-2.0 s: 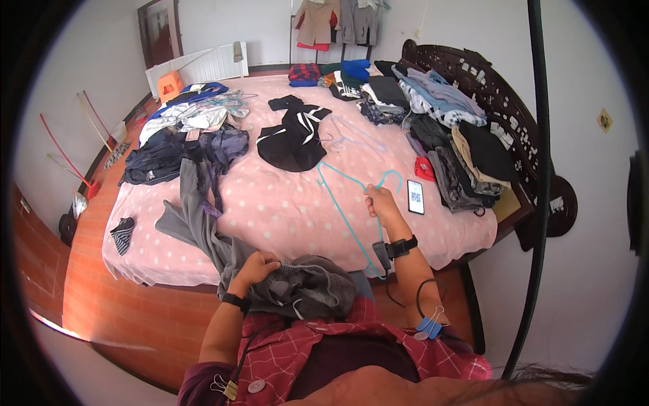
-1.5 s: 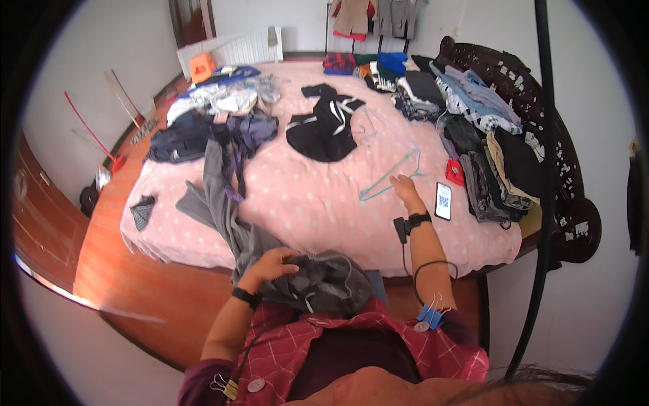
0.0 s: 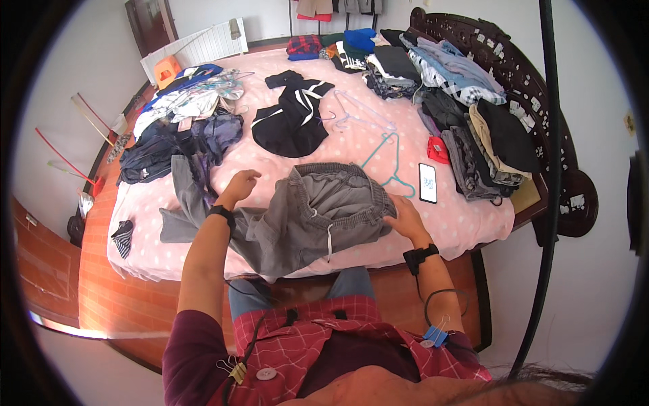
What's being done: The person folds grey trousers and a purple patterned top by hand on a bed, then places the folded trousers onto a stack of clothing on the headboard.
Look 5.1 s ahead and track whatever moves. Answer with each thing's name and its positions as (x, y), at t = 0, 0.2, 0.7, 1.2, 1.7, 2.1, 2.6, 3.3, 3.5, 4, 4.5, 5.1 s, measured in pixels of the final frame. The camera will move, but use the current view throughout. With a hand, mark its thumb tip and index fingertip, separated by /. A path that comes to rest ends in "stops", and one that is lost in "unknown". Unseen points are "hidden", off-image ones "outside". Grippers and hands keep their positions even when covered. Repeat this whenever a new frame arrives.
grey trousers: (299, 221) (295, 220) (307, 223) (264, 112) (329, 47) (283, 162) (291, 198) (274, 237) (267, 228) (278, 159) (353, 55) (234, 175)
left hand: (254, 184)/(259, 177) (282, 182)/(289, 167) (275, 184)/(275, 175) outside unknown
right hand: (387, 220)/(391, 196) (369, 229)/(362, 204) (393, 229)/(400, 218) (448, 66)/(476, 67) unknown

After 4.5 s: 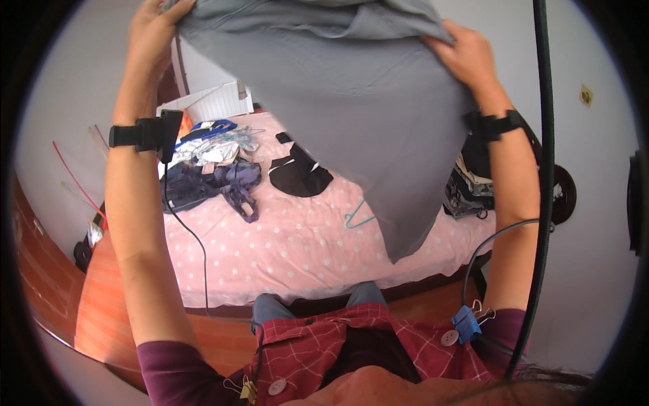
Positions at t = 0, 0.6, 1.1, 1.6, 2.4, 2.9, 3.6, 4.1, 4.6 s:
grey trousers: (355, 101) (268, 194) (293, 273) (274, 259) (264, 203) (273, 286) (283, 280) (288, 250) (292, 247)
left hand: outside (165, 212)/(163, 209) (190, 294)/(194, 291) (189, 274)/(190, 275) (150, 181)/(151, 180) (158, 272)/(160, 273) (243, 238)/(229, 242) (215, 207)/(216, 210) (226, 212)/(227, 216)
right hand: (425, 37)/(438, 28) (271, 139)/(276, 127) (393, 250)/(397, 244) (386, 278)/(408, 276) (439, 164)/(438, 170) (398, 301)/(405, 299) (390, 288)/(389, 290) (411, 226)/(405, 230) (388, 223)/(400, 211)

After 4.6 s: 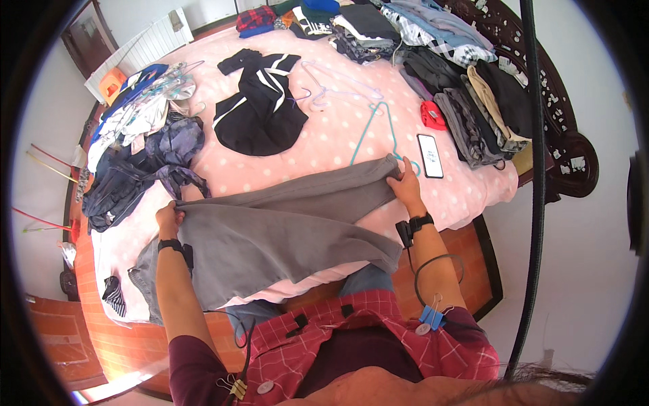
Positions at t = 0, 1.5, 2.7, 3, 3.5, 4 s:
grey trousers: (269, 233) (245, 239) (260, 246) (248, 238) (242, 244) (255, 224)
left hand: (173, 200)/(176, 206) (240, 294)/(236, 286) (158, 306)/(163, 305) (164, 305)/(168, 304) (127, 292)/(127, 284) (154, 299)/(154, 296)
right hand: (389, 178)/(404, 159) (403, 171)/(402, 166) (440, 184)/(449, 178) (427, 163)/(433, 163) (410, 134)/(411, 134) (409, 144)/(411, 146)

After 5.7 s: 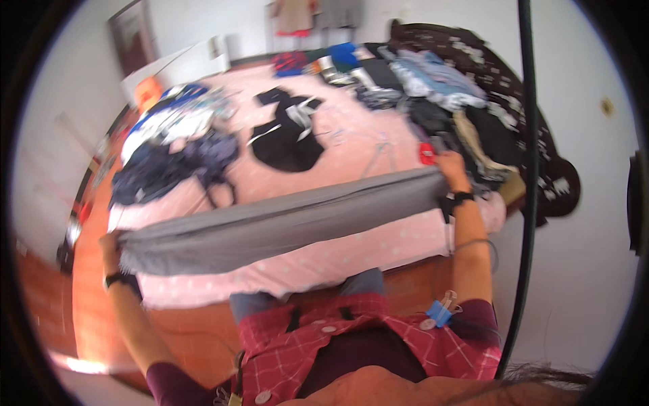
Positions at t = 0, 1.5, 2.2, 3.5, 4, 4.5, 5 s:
grey trousers: (279, 223) (262, 245) (250, 249) (260, 237) (250, 240) (277, 231) (293, 238)
left hand: (116, 238)/(120, 234) (176, 283)/(175, 284) (160, 229)/(162, 238) (164, 274)/(167, 272) (160, 272)/(157, 261) (235, 249)/(239, 225) (286, 275)/(290, 259)
right hand: (434, 157)/(436, 157) (428, 227)/(432, 230) (245, 202)/(254, 196) (216, 211)/(228, 204) (221, 208)/(229, 206) (256, 196)/(241, 205) (293, 202)/(287, 205)

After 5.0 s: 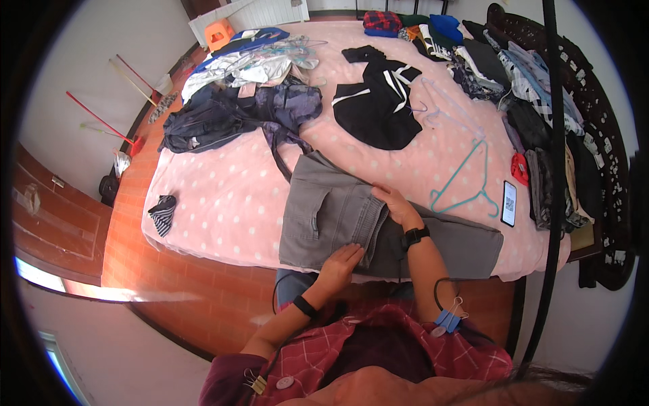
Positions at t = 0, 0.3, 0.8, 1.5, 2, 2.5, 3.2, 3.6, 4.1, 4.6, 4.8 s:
grey trousers: (370, 225) (370, 228) (370, 228) (378, 232) (391, 234) (392, 230) (396, 237) (390, 231) (397, 235) (382, 228) (376, 229)
left hand: (351, 265)/(362, 249) (362, 271)/(369, 254) (365, 276)/(367, 253) (339, 269)/(335, 246) (333, 268)/(331, 245) (397, 245)/(401, 224) (429, 234)/(429, 215) (469, 236)/(469, 221) (452, 217)/(460, 217) (416, 211)/(433, 220) (423, 221)/(427, 225)
right hand: (379, 186)/(371, 186) (376, 195)/(378, 184) (353, 187)/(362, 182) (355, 223)/(354, 202) (445, 241)/(465, 226) (479, 240)/(490, 235) (489, 250)/(499, 239) (486, 246)/(497, 233) (477, 253)/(489, 242) (425, 243)/(440, 227) (413, 245)/(428, 226)

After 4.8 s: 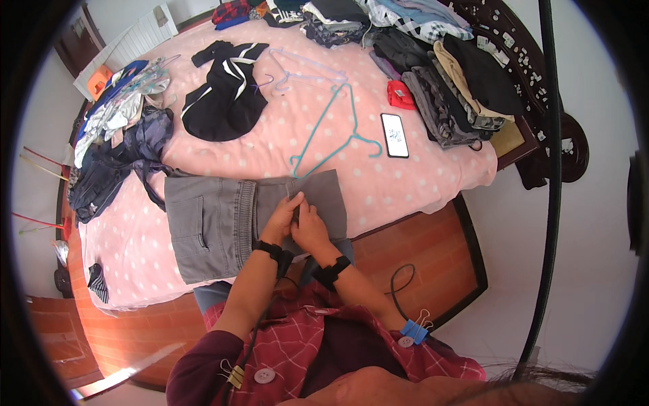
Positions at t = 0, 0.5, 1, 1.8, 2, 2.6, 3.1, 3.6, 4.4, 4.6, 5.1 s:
grey trousers: (251, 221) (253, 222) (251, 221) (252, 220) (242, 220) (217, 225) (214, 221) (206, 217) stops
left hand: (298, 193)/(307, 195) (301, 192)/(305, 190) (300, 230)/(279, 196) (303, 217)/(297, 196) (276, 226)/(265, 208) (236, 224)/(232, 225) (213, 224)/(212, 230) (211, 226)/(206, 227) (235, 243)/(230, 242) (233, 254)/(227, 247) (227, 250)/(221, 245)
right hand: (295, 222)/(304, 197) (337, 243)/(337, 227) (325, 179)/(336, 181) (330, 214)/(336, 203) (312, 215)/(321, 202) (256, 228)/(262, 215) (230, 245)/(229, 232) (225, 240)/(223, 239) (229, 242)/(224, 237) (226, 243)/(221, 237) (235, 243)/(230, 236)

